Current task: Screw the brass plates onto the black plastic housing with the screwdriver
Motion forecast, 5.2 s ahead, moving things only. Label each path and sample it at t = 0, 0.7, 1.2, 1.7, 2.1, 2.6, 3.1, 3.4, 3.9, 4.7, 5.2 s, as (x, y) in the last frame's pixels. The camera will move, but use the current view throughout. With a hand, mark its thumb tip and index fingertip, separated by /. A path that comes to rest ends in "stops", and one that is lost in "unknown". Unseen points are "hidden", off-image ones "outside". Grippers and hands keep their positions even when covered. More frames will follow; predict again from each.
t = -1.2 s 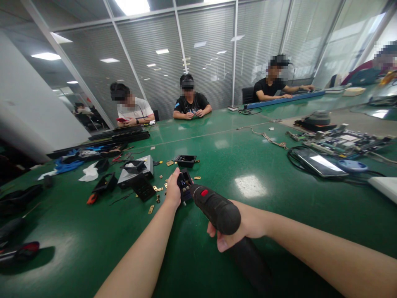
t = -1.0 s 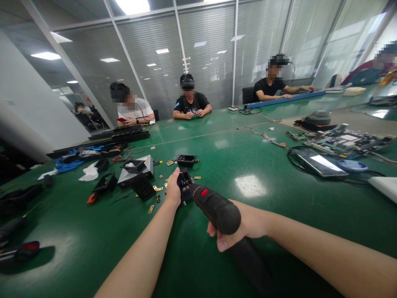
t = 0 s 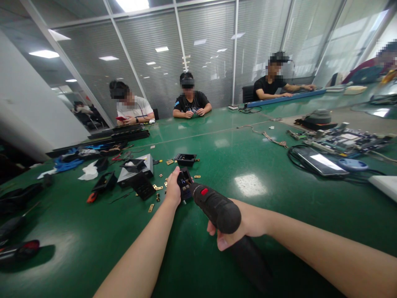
right hand: (220, 266)/(218, 235) (218, 268)/(219, 235) (212, 261)/(207, 216) (212, 244)/(202, 197) (205, 249)/(201, 194) (206, 238)/(201, 194) (207, 239)/(200, 197) stops

